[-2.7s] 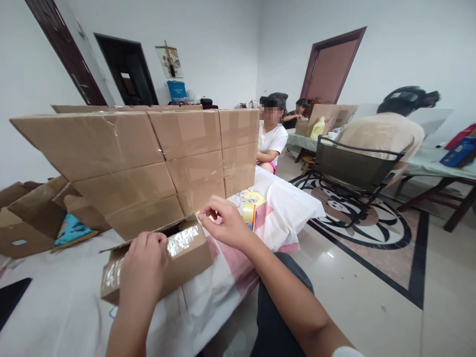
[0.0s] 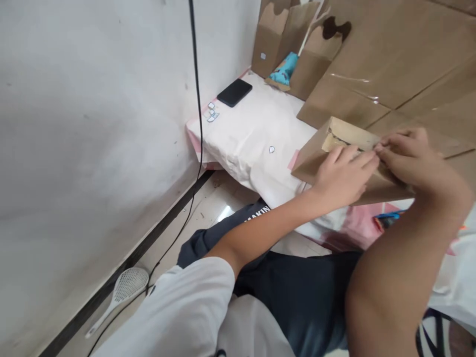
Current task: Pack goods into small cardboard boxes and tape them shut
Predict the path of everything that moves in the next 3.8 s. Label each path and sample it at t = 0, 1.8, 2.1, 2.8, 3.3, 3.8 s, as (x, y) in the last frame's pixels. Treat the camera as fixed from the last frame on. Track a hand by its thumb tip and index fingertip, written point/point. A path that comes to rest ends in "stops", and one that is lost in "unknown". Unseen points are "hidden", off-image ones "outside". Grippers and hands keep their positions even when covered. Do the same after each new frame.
small cardboard box: (350, 164) (352, 154) (366, 167) outside outside outside
left hand: (368, 180)/(380, 159) (362, 186)/(332, 190) (338, 151)/(342, 148) (324, 164)/(317, 161) (322, 164)/(314, 164) (323, 157)/(319, 162)

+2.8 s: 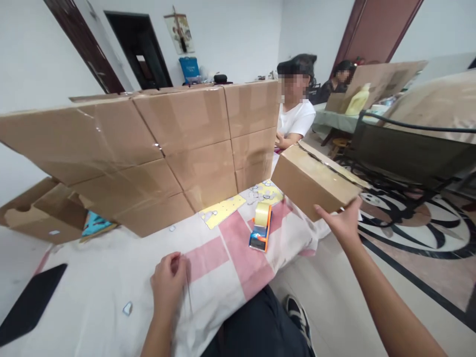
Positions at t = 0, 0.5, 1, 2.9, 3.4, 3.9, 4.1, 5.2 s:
small cardboard box: (316, 181) (287, 158) (297, 156) (297, 156) (297, 156) (297, 156) (297, 156) hidden
small cardboard box: (46, 213) (46, 213) (46, 213) hidden (125, 302) (124, 308) (123, 310) (131, 306)
printed snack packet: (97, 224) (97, 224) (97, 224) (236, 259) (226, 273) (226, 273) (216, 275) (264, 215)
left hand: (183, 258)/(181, 256) (184, 257)/(183, 258) (169, 265)/(175, 265) unknown
right hand: (314, 206)/(344, 189) (279, 179)/(298, 168) unknown

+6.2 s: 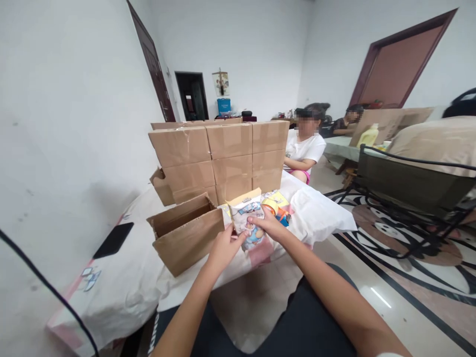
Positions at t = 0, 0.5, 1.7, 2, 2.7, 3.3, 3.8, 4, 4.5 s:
small cardboard box: (187, 234) (193, 231) (193, 226) (202, 230) (221, 237) (219, 235) (222, 239) (223, 238) (215, 236)
printed snack packet: (247, 218) (248, 192) (183, 231) (183, 231) hidden hidden hidden hidden hidden
left hand: (247, 231)/(244, 224) (198, 225)/(189, 212) (193, 244)/(201, 233) (193, 250)/(205, 240) (201, 235)/(187, 222) (197, 236)/(196, 226) (198, 237)/(198, 223) (207, 243)/(210, 228) (212, 246)/(204, 231)
right hand: (247, 219)/(248, 209) (245, 205)/(245, 197) (202, 227)/(203, 221) (219, 213)/(213, 214) (247, 221)/(246, 208) (269, 194)/(278, 173) (240, 215)/(236, 211) (244, 216)/(237, 217) (272, 200)/(278, 187)

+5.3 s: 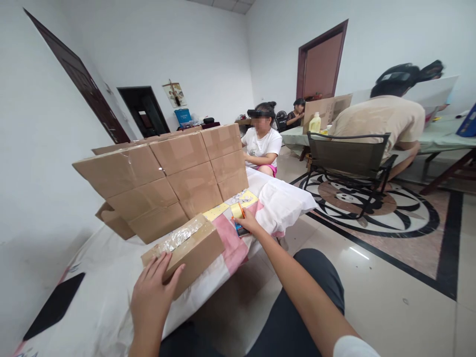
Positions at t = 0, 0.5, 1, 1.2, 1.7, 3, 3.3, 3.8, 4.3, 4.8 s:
orange and blue tape dispenser: (239, 218) (238, 220) (237, 221) (237, 221) (238, 215) (231, 229) (231, 230) (230, 233) (230, 235) (229, 237)
left hand: (179, 266)/(171, 253) (179, 265)/(171, 253) (179, 265)/(171, 253) (179, 266)/(171, 253) (199, 253)/(198, 243) (235, 247)/(235, 239) (234, 249)/(235, 246) (231, 251)/(234, 251) (230, 254)/(233, 252) (228, 252)/(230, 255)
right hand: (234, 219)/(237, 213) (236, 222)/(234, 217) (235, 221)/(233, 218) (234, 220)/(233, 218) (236, 208)/(235, 211) (230, 217)/(233, 227) (231, 218)/(233, 228) (229, 220)/(232, 231) stops

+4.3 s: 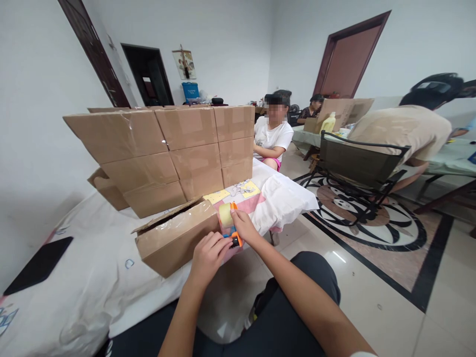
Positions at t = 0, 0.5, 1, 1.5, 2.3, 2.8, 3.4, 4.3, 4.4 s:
right hand: (231, 209)/(232, 221) (229, 210)/(231, 223) (229, 210)/(230, 223) (229, 210)/(232, 224) (229, 210)/(231, 223) (228, 212)/(233, 225) (231, 214)/(235, 225) (243, 213)/(243, 223) (245, 211)/(244, 221)

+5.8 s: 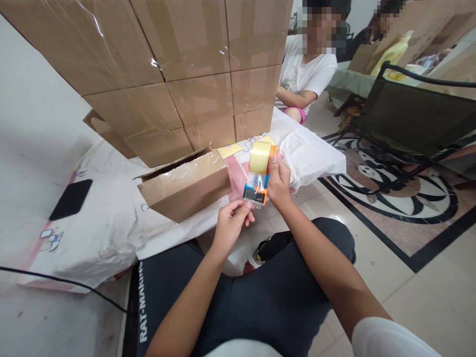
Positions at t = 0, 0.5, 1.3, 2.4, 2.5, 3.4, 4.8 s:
orange and blue tape dispenser: (260, 173) (259, 172) (256, 179) (298, 144) (285, 145) (247, 163) (247, 163)
left hand: (252, 202)/(254, 210) (245, 202)/(256, 208) (253, 201)/(257, 209) (240, 213)/(245, 220) (236, 207)/(243, 212) (210, 200)/(224, 199) (184, 199)/(177, 175)
right hand: (274, 157)/(270, 174) (274, 153)/(270, 172) (271, 154)/(264, 172) (318, 130)/(289, 142) (303, 130)/(283, 139) (214, 199)/(212, 197) (188, 170)/(186, 173)

